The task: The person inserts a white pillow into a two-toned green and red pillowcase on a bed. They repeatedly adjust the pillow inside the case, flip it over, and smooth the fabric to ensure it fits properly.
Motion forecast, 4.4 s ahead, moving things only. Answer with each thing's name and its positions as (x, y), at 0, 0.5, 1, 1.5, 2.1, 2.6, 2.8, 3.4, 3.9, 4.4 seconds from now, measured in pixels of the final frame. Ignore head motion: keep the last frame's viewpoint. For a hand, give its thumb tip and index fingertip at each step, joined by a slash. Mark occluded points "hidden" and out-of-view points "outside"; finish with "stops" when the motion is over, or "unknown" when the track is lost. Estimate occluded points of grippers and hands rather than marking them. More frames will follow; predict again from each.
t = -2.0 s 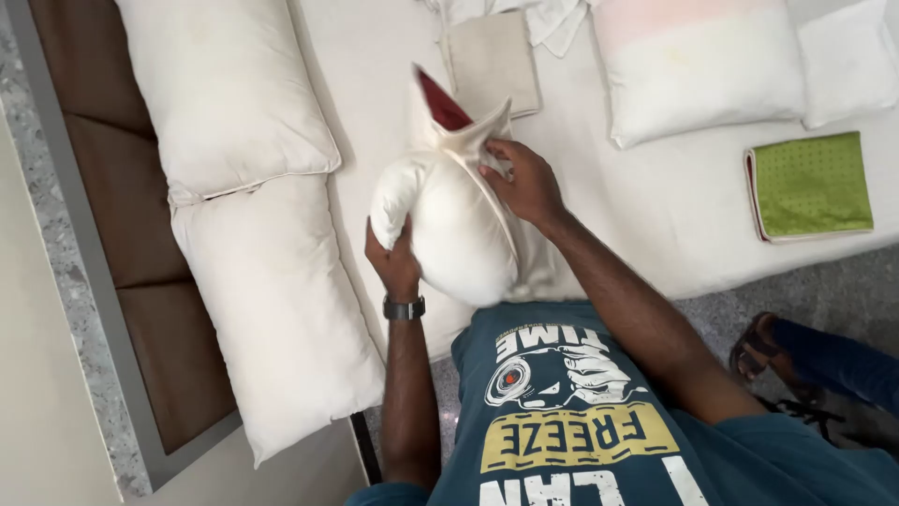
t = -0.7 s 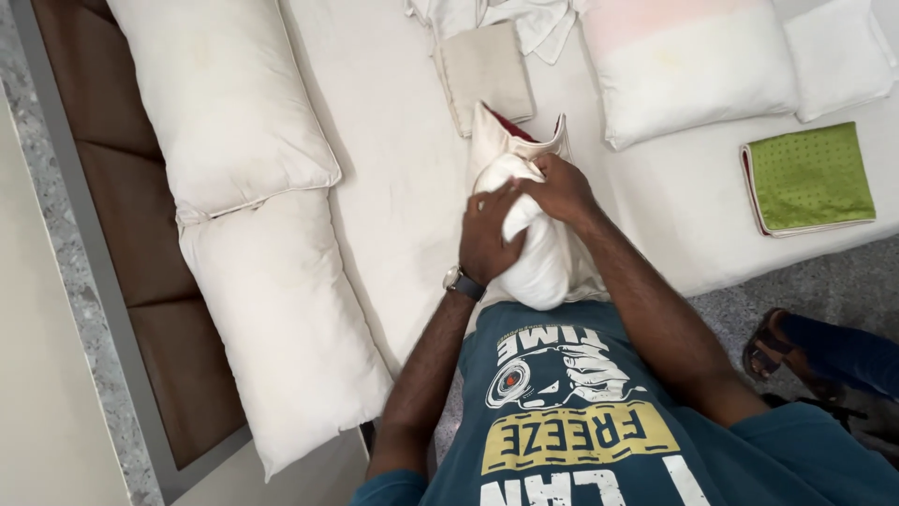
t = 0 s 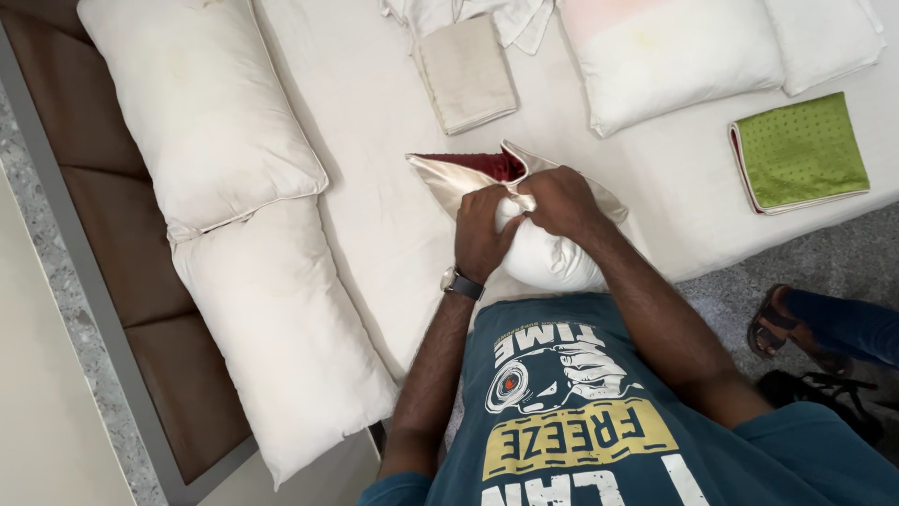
white cushion insert: (541, 246) (536, 233) (537, 245) (531, 236) (517, 235) (522, 230) (518, 231) (490, 228) (470, 221) (485, 201)
green and red satin pillowcase: (499, 180) (491, 177) (495, 184) (503, 182) (509, 183) (507, 182) (506, 183) (485, 210) (488, 218) (492, 220)
left hand: (525, 215)/(512, 192) (501, 192)/(484, 193) (499, 200)/(484, 205) (500, 205)/(483, 201) (468, 190)/(466, 195) (446, 194)/(447, 198) (444, 195)/(445, 199) (424, 245)/(415, 239) (518, 222)/(504, 200) (491, 231)/(470, 225)
right hand: (532, 215)/(525, 198) (535, 204)/(536, 184) (517, 218)/(522, 189) (532, 172)/(530, 177) (528, 194)/(534, 202) (600, 194)/(599, 186) (589, 211)/(594, 198) (542, 199)/(534, 194) (531, 196)/(529, 193) (532, 234)/(539, 196)

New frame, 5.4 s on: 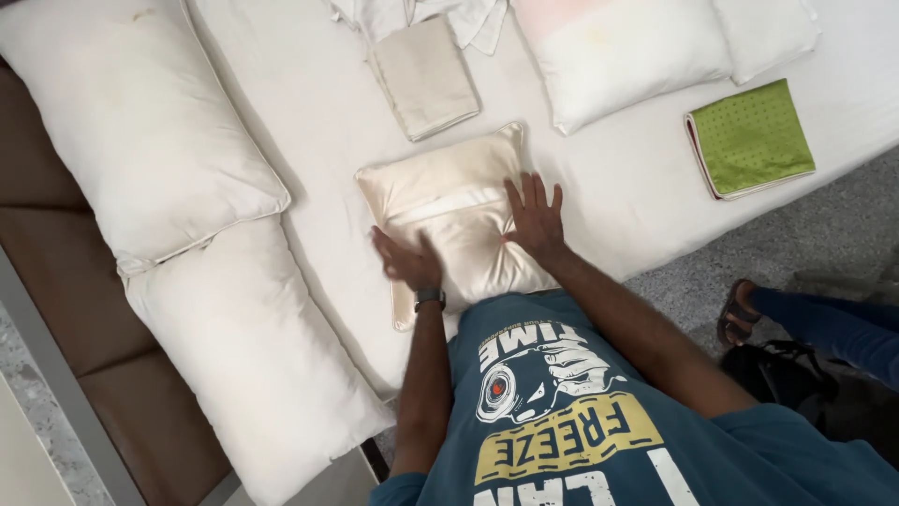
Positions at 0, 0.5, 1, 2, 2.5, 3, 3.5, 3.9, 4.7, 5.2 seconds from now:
green and red satin pillowcase: (454, 225) (467, 227) (467, 225) (465, 236) (470, 243) (400, 208) (448, 210) (460, 194) stops
left hand: (423, 231)/(374, 227) (458, 253)/(411, 234) (410, 252)/(393, 256) (410, 228)/(421, 215) (479, 246)/(420, 204) (304, 232)/(323, 232) (460, 240)/(427, 223) (473, 239)/(420, 210) (458, 206)/(405, 194) (457, 178)/(415, 165)
right hand: (505, 240)/(508, 182) (493, 268)/(496, 215) (497, 240)/(505, 216) (483, 260)/(516, 188) (461, 179)/(488, 220) (517, 171)/(531, 154) (478, 258)/(474, 204) (473, 266)/(458, 203) (470, 211)/(481, 154) (452, 166)/(451, 130)

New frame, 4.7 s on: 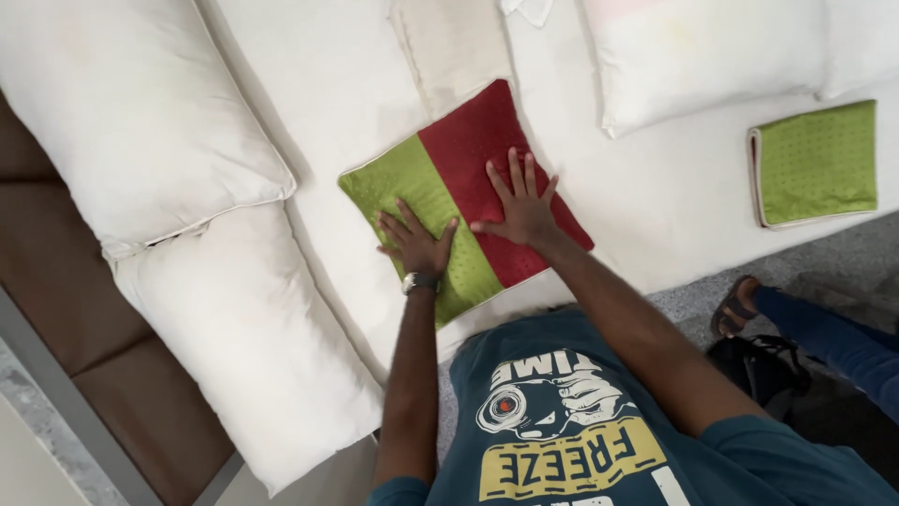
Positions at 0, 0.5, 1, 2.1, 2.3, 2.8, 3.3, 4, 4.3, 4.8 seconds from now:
green and red satin pillowcase: (461, 204) (461, 204) (466, 216) outside outside stops
white cushion insert with pink patch: (708, 52) (708, 52) (708, 52) (708, 52) (708, 52) (708, 52) (708, 52) (670, 198) (531, 278) (483, 274)
left hand: (457, 220)/(398, 200) (457, 186)/(409, 165) (435, 236)/(397, 218) (211, 88)/(223, 102) (280, 121)/(260, 124) (494, 303)/(491, 262) (498, 266)/(484, 248) (498, 293)/(450, 257) (450, 300)/(439, 294) (438, 302)/(451, 316)
right hand: (472, 230)/(489, 165) (455, 177)/(457, 134) (497, 211)/(524, 163) outside (491, 104)/(498, 97) (615, 236)/(619, 237) (660, 87)/(636, 105) (633, 195)/(639, 223) (545, 271)/(550, 220) (480, 308)/(469, 255)

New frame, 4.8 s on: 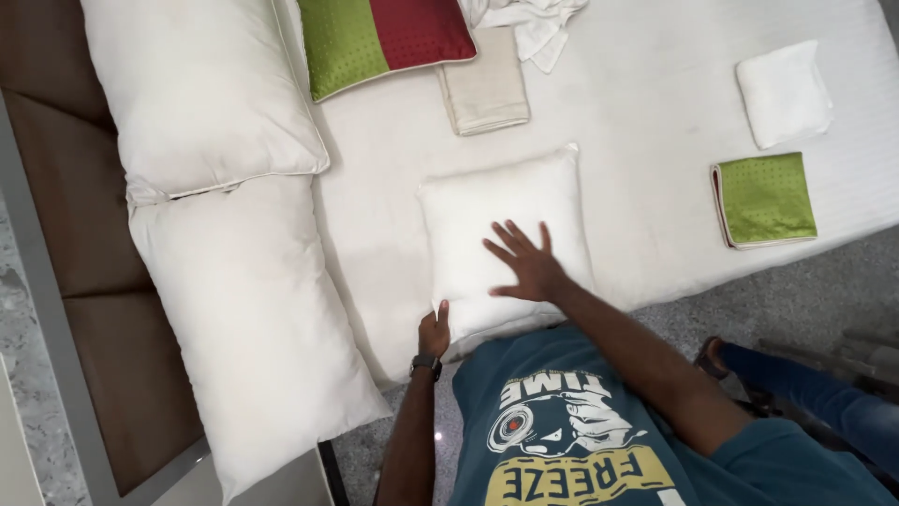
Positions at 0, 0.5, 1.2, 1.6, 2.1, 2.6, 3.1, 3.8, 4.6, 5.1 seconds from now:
white cushion insert with pink patch: (506, 242) (503, 241) (499, 236) (449, 266) stops
green and red satin pillowcase: (764, 200) (764, 200) (764, 200) (764, 200) (582, 222) (640, 236) (714, 191) (599, 212) (631, 207) (621, 207)
left hand: (445, 301)/(452, 323) (439, 301)/(438, 322) (421, 263)/(382, 280) (299, 312)/(287, 319) (502, 250)/(480, 230) (540, 227)/(542, 219) (486, 211)/(484, 207) (498, 272)/(493, 269) (516, 262)/(506, 265) (443, 260)/(433, 246)
right hand: (491, 294)/(485, 244) (602, 292)/(598, 250) (609, 241)/(617, 229) (647, 267)/(669, 250) (576, 219)/(574, 210) (602, 234)/(594, 211) (781, 180)/(793, 168) (565, 261)/(563, 248) (530, 269)/(533, 243) (524, 283)/(520, 251)

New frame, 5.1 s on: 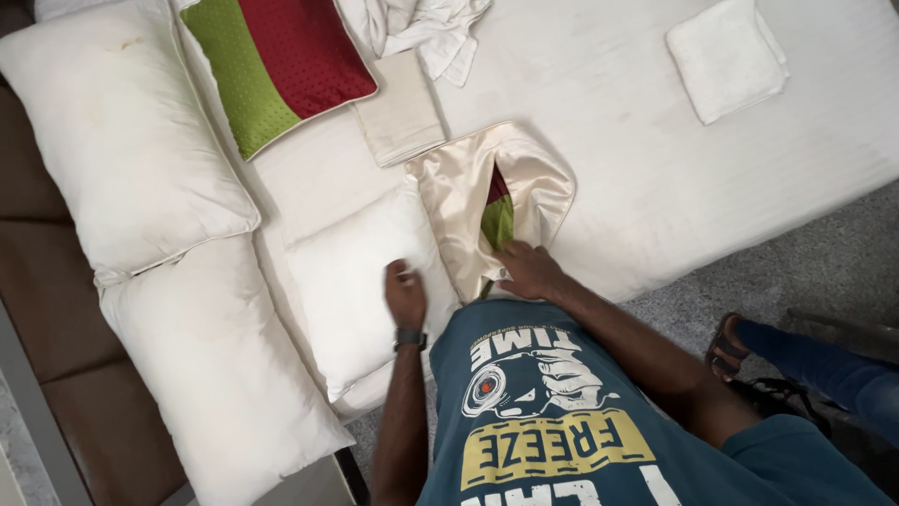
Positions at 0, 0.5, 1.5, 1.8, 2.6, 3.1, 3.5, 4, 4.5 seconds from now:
white cushion insert with pink patch: (369, 285) (360, 279) (554, 189) (559, 194) (572, 184) (574, 178) (572, 182) (578, 176) (546, 199)
green and red satin pillowcase: (494, 207) (461, 199) (461, 199) (459, 197) (451, 205) (347, 244) (346, 245) (416, 229) (402, 227)
left hand: (414, 273)/(402, 261) (330, 327)/(319, 349) (506, 247)/(487, 270) (482, 262)/(468, 259) (413, 242)/(408, 242) (362, 278)/(338, 275) (419, 295)/(383, 265) (514, 252)/(517, 250) (424, 258)/(409, 243)
right hand: (497, 282)/(491, 251) (434, 301)/(442, 268) (617, 180)/(640, 173) (600, 227)/(632, 204) (533, 243)/(523, 193) (543, 228)/(532, 195) (540, 231)/(542, 231) (575, 213)/(573, 210) (509, 222)/(505, 208)

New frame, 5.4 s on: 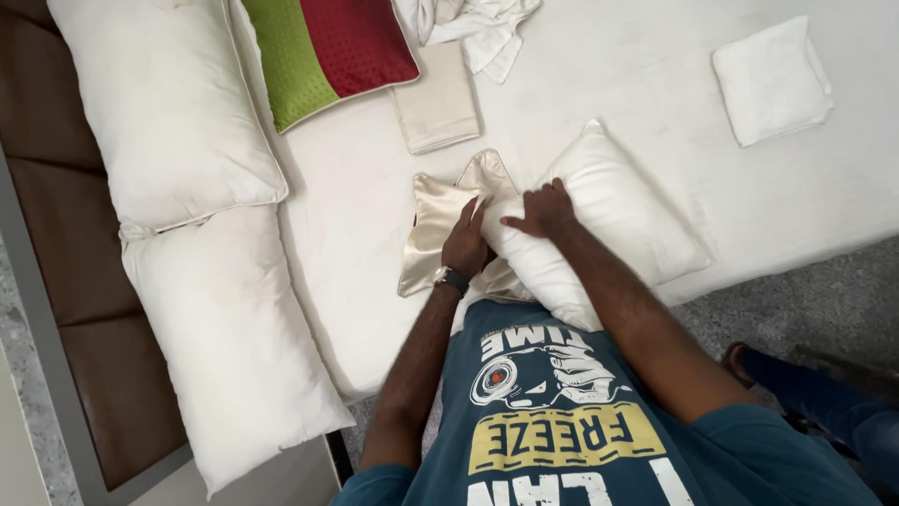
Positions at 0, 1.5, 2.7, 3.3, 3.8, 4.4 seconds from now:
white cushion insert with pink patch: (590, 225) (594, 197) (590, 186) (590, 186) (592, 187) (581, 190)
green and red satin pillowcase: (452, 225) (484, 179) (487, 181) (488, 181) (493, 186) (482, 186)
left hand: (478, 236)/(485, 198) (489, 241)/(489, 242) (516, 234)/(511, 229) (517, 232)/(509, 241) (527, 249)/(514, 247) (491, 253)/(480, 260)
right hand: (501, 222)/(532, 201) (536, 220)/(540, 198) (516, 218)/(517, 221) (518, 262)/(511, 229) (529, 217)/(542, 212) (512, 264)/(506, 256)

